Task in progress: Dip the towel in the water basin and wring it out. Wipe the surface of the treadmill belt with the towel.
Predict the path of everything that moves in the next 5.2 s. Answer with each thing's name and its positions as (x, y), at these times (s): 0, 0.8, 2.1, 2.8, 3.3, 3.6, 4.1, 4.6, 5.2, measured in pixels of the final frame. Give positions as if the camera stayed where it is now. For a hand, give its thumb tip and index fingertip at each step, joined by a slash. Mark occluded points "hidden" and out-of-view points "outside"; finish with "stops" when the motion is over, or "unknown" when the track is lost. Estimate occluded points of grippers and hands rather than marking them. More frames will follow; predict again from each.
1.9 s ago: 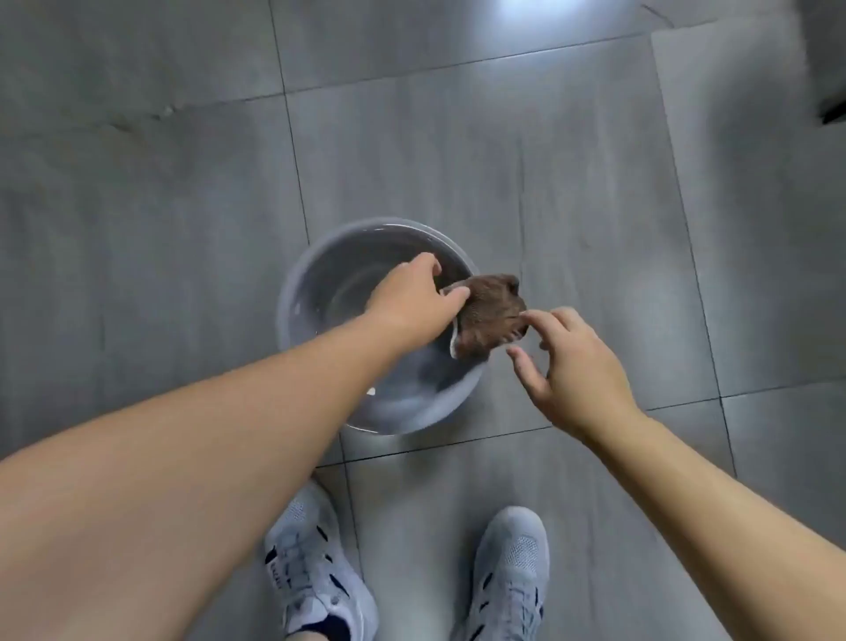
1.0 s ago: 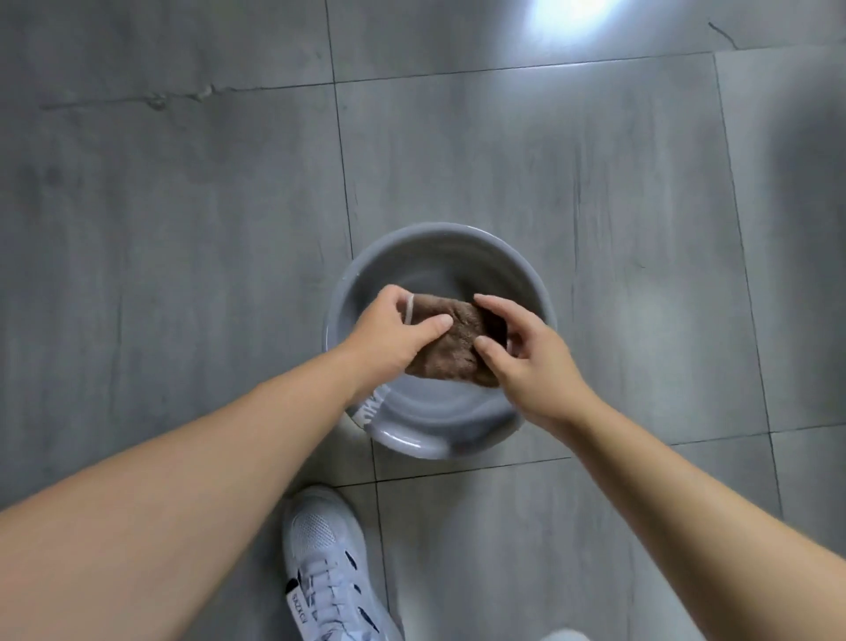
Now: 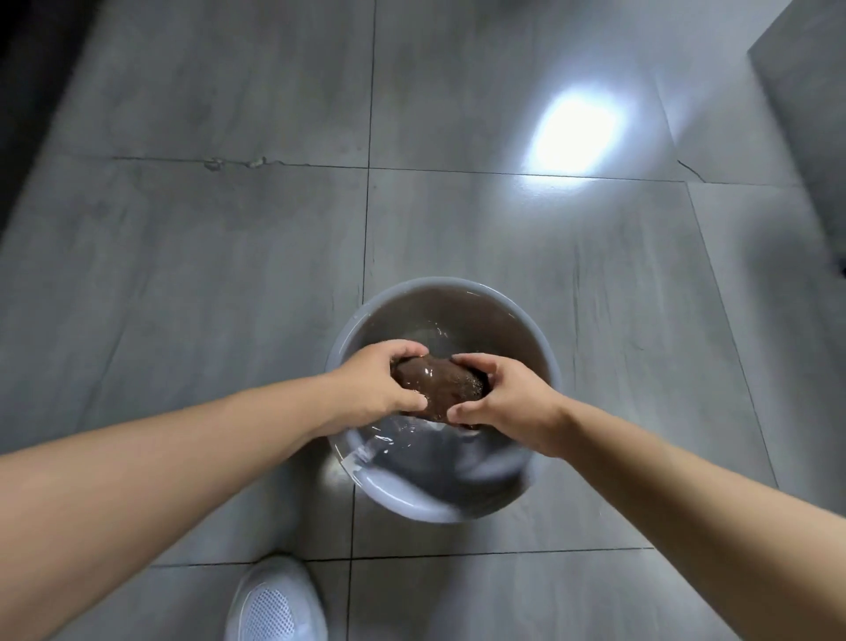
small brown towel: (439, 386) (438, 393) hidden (427, 384) (479, 370) (448, 369) hidden hidden hidden
left hand: (424, 405)/(431, 356) (432, 337)/(423, 385) (420, 351)/(425, 390) (410, 348)/(412, 376) (398, 345)/(395, 372) (305, 383)/(288, 407) unknown
right hand: (446, 418)/(446, 364) (443, 334)/(436, 381) (443, 364)/(451, 393) (444, 354)/(447, 378) (462, 333)/(466, 331) (422, 354)/(433, 323) unknown

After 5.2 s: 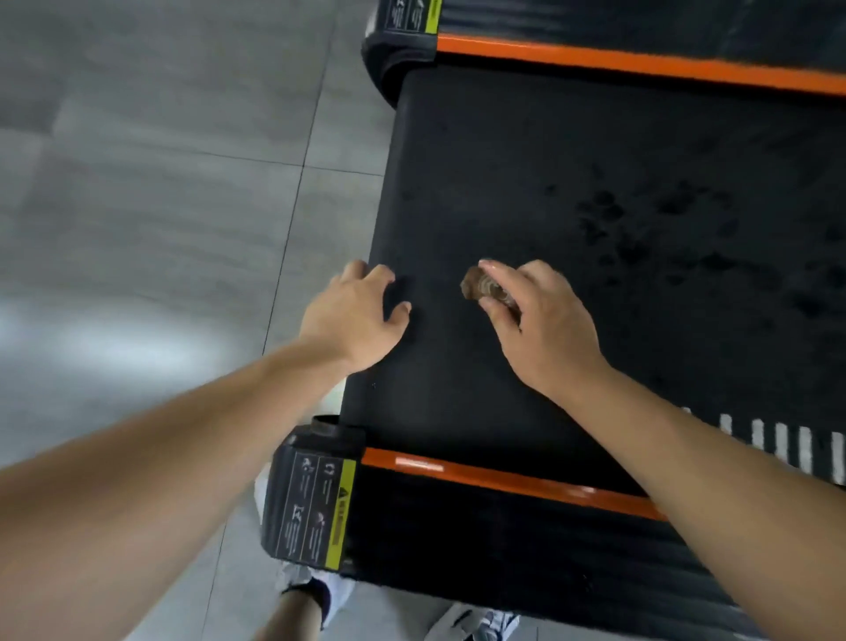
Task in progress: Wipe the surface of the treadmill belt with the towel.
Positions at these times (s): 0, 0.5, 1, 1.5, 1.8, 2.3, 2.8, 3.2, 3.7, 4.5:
small brown towel: (486, 287) (431, 156) (412, 140) (421, 76) (415, 81) (418, 174) (432, 143) (400, 96) (378, 242) (437, 225)
left hand: (407, 298)/(391, 274) (420, 237)/(398, 191) (420, 240)/(397, 187) (417, 240)/(396, 187) (417, 240)/(396, 189) (411, 252)/(387, 203) (403, 261)/(391, 223) (399, 263)/(390, 235) (389, 286)/(386, 252) (378, 291)/(371, 254)
right hand: (488, 300)/(487, 263) (424, 165)/(432, 136) (403, 153)/(405, 138) (412, 82)/(414, 63) (406, 83)/(411, 71) (412, 187)/(418, 177) (419, 150)/(438, 151) (389, 110)/(404, 107) (369, 253)/(396, 252) (425, 229)/(445, 237)

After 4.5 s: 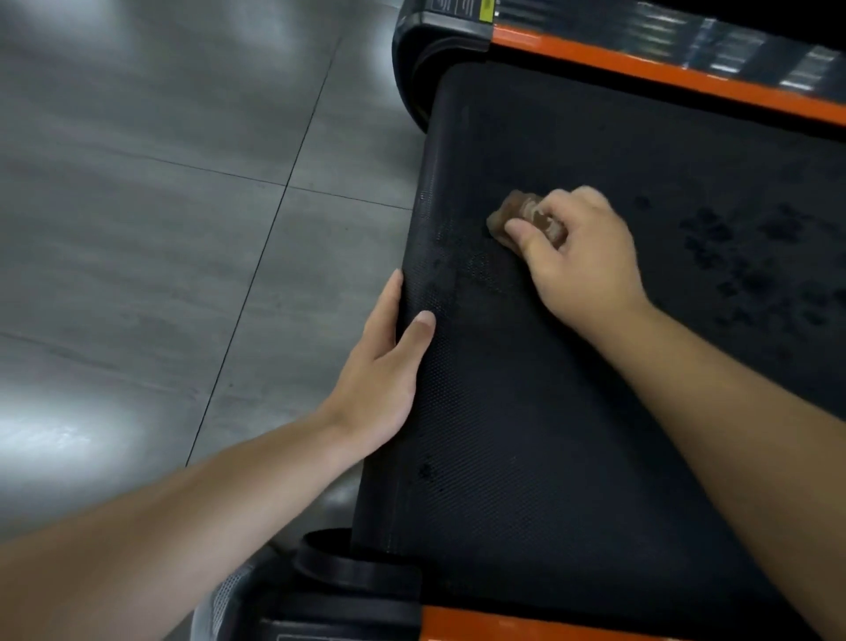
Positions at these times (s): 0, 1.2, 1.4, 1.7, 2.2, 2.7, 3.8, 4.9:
small brown towel: (522, 219) (451, 337) (451, 422) (501, 371) (549, 162) (522, 82) (571, 110) (613, 252)
left hand: (435, 311)/(406, 267) (393, 320)/(430, 334) (412, 337)/(417, 321) (440, 292)/(434, 255) (488, 212)/(469, 169) (510, 228)/(469, 166) (517, 231)/(489, 169) (509, 203)/(493, 179)
right hand: (505, 224)/(531, 239) (449, 352)/(439, 323) (451, 432)/(438, 389) (500, 387)/(489, 348) (535, 164)/(539, 159) (517, 91)/(525, 78) (562, 119)/(569, 113) (600, 253)/(611, 262)

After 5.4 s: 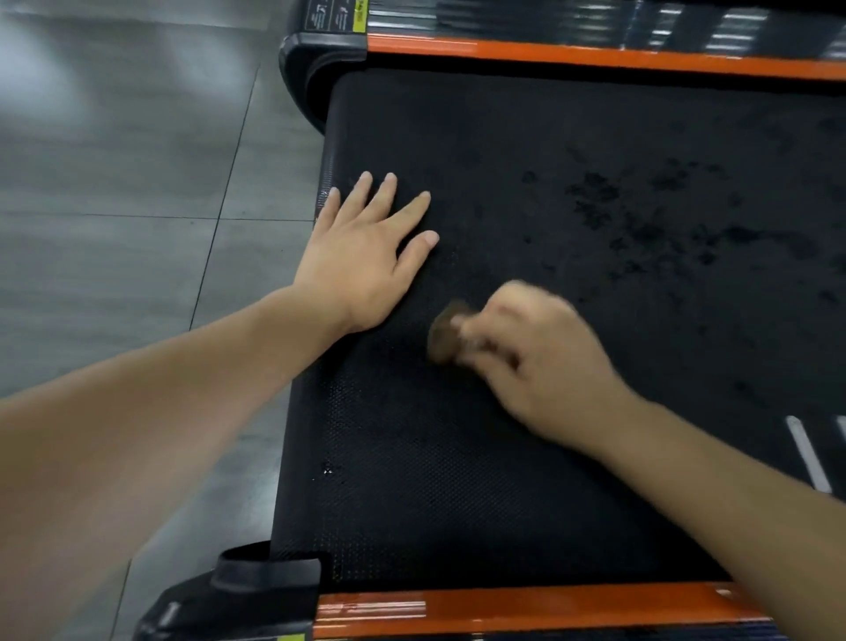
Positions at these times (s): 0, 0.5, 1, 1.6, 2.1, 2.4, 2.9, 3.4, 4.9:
small brown towel: (459, 337) (476, 256) (517, 173) (506, 135) (481, 107) (482, 84) (461, 82) (481, 121) (566, 315)
left hand: (427, 230)/(421, 191) (422, 229)/(419, 185) (426, 231)/(420, 184) (432, 233)/(419, 181) (433, 234)/(421, 181) (434, 235)/(421, 182) (446, 238)/(432, 183) (455, 250)/(448, 198) (452, 254)/(468, 206)
right hand: (465, 355)/(467, 347) (485, 268)/(489, 266) (513, 179)/(519, 176) (490, 138)/(513, 150) (472, 107)/(486, 108) (470, 84)/(485, 80) (454, 87)/(466, 81) (474, 128)/(487, 125) (561, 330)/(568, 322)

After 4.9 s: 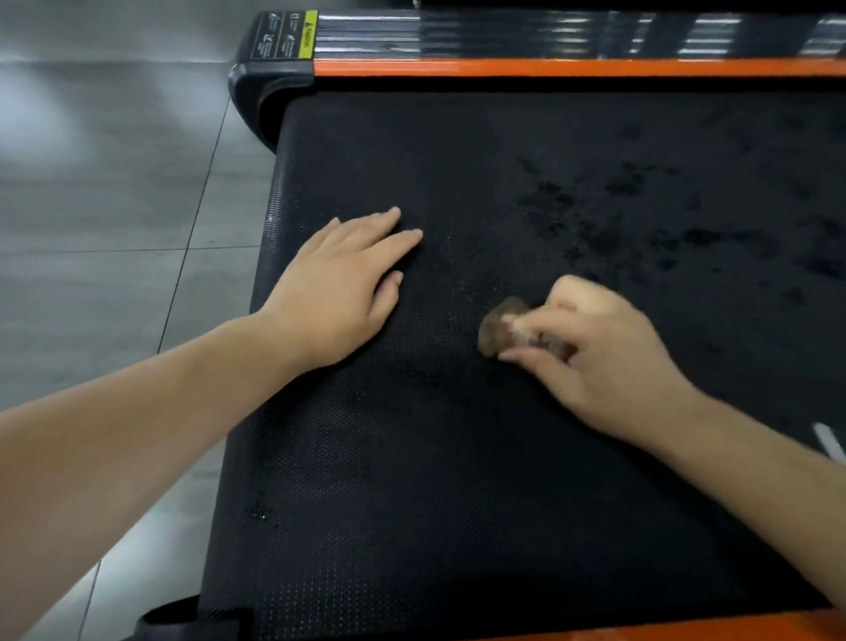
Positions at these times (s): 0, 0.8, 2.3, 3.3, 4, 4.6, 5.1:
small brown towel: (514, 332) (507, 237) (472, 114) (552, 120) (538, 232) (547, 328) (620, 310)
left hand: (396, 274)/(412, 223) (445, 265)/(430, 210) (468, 251)/(440, 198) (468, 251)/(440, 201) (468, 256)/(440, 205) (467, 255)/(439, 205) (492, 272)/(473, 221)
right hand: (508, 348)/(519, 339) (495, 249)/(501, 240) (465, 121)/(475, 116) (541, 122)/(557, 130) (530, 240)/(545, 248) (545, 347)/(562, 348) (612, 319)/(629, 325)

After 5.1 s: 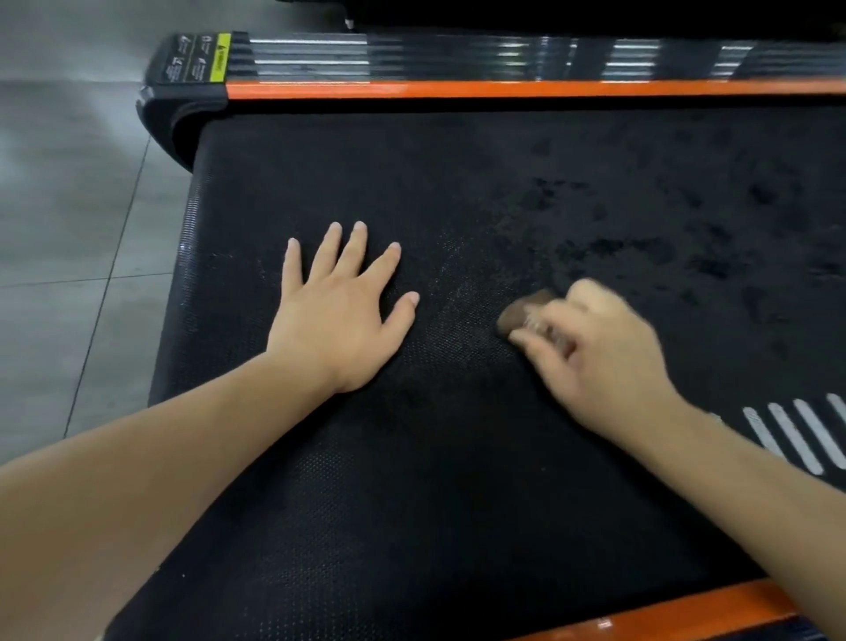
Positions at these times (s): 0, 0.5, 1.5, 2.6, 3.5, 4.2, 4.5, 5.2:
small brown towel: (531, 320) (550, 243) (468, 224) (463, 126) (495, 163) (573, 192) (581, 219) (593, 355)
left hand: (409, 290)/(393, 240) (423, 288)/(396, 236) (427, 289)/(405, 231) (431, 287)/(408, 228) (432, 287)/(409, 229) (435, 288)/(422, 246) (436, 286)/(421, 244) (466, 298)/(464, 249)
right hand: (522, 330)/(542, 333) (530, 244)/(549, 249) (455, 235)/(467, 232) (457, 130)/(471, 132) (488, 172)/(497, 171) (560, 191)/(576, 203) (569, 219)/(586, 232) (586, 369)/(613, 385)

